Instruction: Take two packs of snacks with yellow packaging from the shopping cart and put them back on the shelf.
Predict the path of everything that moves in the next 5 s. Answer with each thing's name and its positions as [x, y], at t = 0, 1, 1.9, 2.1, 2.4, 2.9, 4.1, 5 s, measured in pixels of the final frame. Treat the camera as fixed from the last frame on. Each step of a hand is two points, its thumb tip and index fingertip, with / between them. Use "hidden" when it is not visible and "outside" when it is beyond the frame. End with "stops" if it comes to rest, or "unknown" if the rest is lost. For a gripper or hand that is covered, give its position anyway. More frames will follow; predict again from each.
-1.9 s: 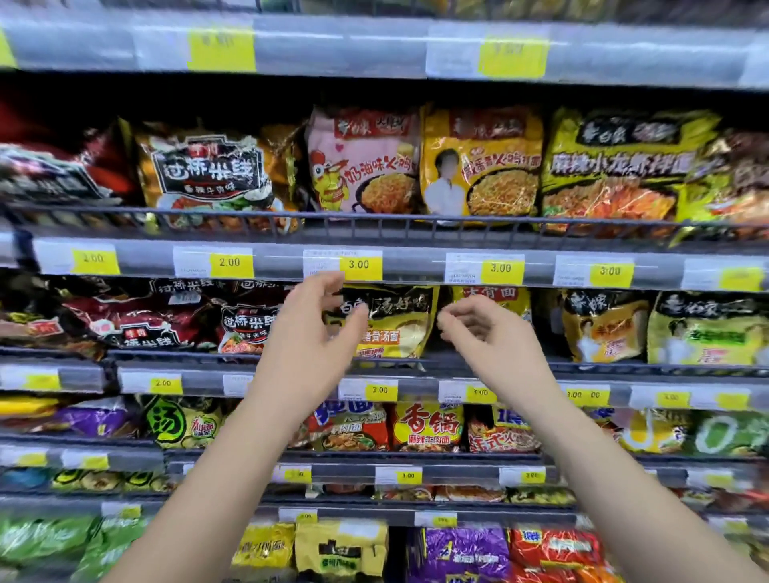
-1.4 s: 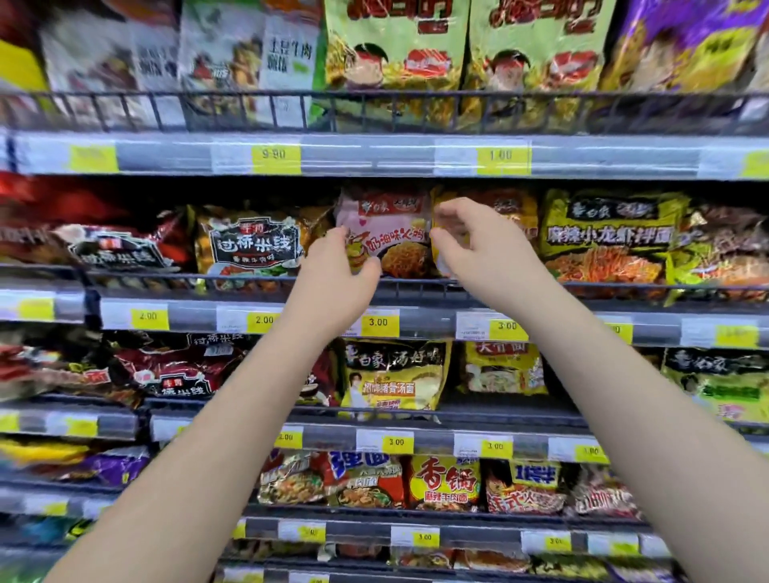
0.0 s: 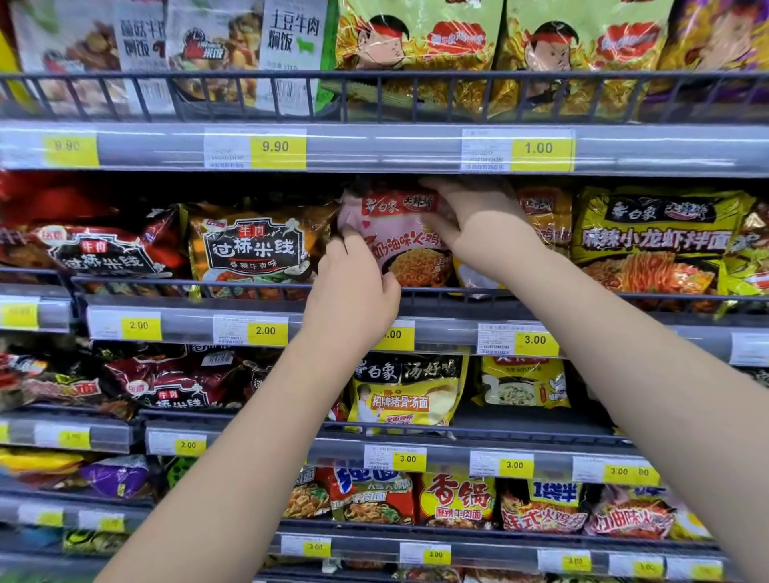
orange-yellow noodle packet: [538, 222] [522, 240] [513, 238] [516, 239] [506, 240] stops
left hand: [387, 271]/[352, 238] [489, 274]/[471, 239] [493, 280]/[474, 286] [499, 281]/[479, 260] [528, 291]/[519, 255] [618, 302]/[619, 260] [636, 279]/[595, 238] [627, 266]/[601, 238]
right hand: [424, 214]/[423, 179] [566, 235]/[581, 180] [542, 228]/[542, 178] [574, 226]/[576, 174] [728, 259]/[739, 210] outside [742, 261]/[721, 230] [701, 259]/[691, 227]

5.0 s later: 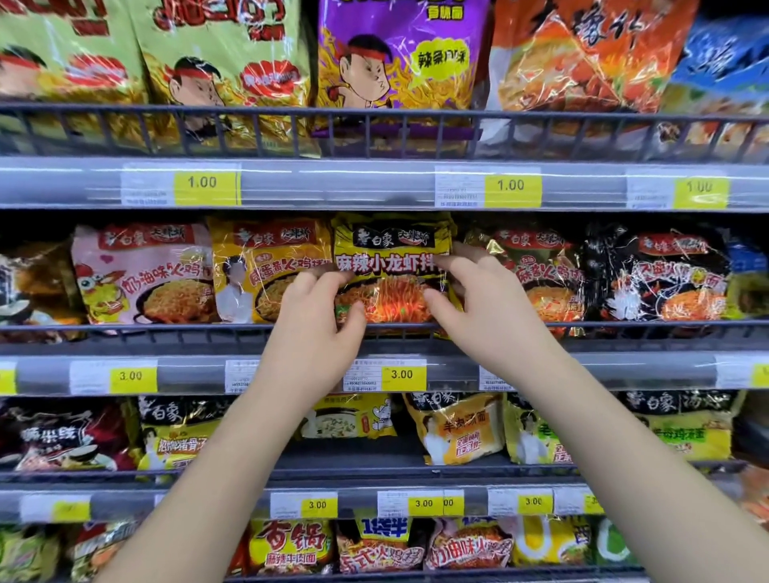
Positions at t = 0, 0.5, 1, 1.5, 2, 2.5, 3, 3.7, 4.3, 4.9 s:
yellow and black crayfish noodle packet: [392, 270] [392, 270] [407, 296] stops
black noodle packet: [661, 276] [661, 276] [661, 276] [661, 276] [650, 281] [646, 277] [640, 290] stops
left hand: [359, 298]/[349, 268] [359, 299]/[347, 269] [361, 298]/[359, 264] [550, 299]/[551, 256] [656, 310]/[624, 267] [658, 304]/[614, 265] [749, 252]/[709, 210] [555, 144]/[522, 101] [544, 125]/[521, 123] [360, 133]/[339, 70]
right hand: [428, 288]/[437, 256] [433, 300]/[440, 284] [440, 317]/[437, 276] [610, 314]/[610, 270] [731, 297]/[727, 265] [703, 291]/[686, 260] outside/[742, 232] [635, 89]/[621, 58] [634, 118]/[609, 91] [498, 74]/[491, 12]

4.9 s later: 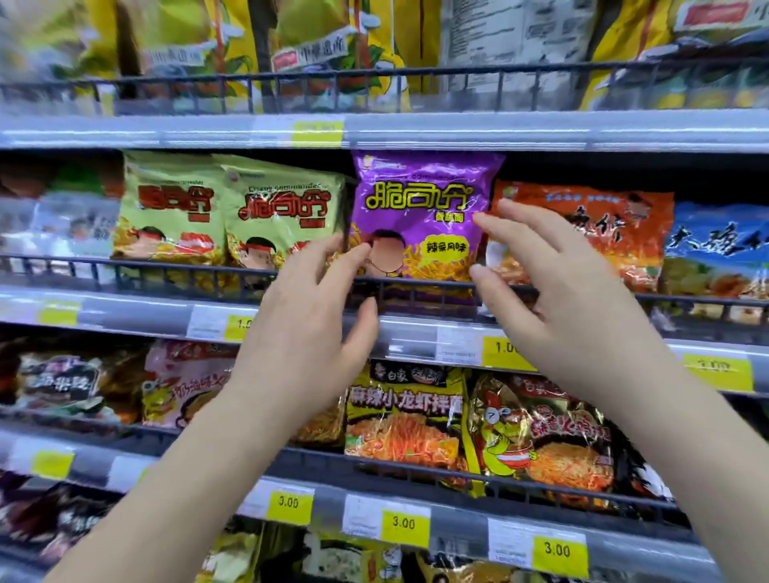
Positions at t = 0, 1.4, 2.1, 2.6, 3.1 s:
left hand: [369, 303]/[360, 252] [244, 278]/[249, 235] [147, 270]/[153, 225] [130, 267]/[146, 223] [137, 281]/[147, 242]
right hand: [480, 270]/[480, 220] [296, 262]/[313, 231] [209, 257]/[229, 223] [187, 253]/[214, 214] [177, 264]/[215, 237]

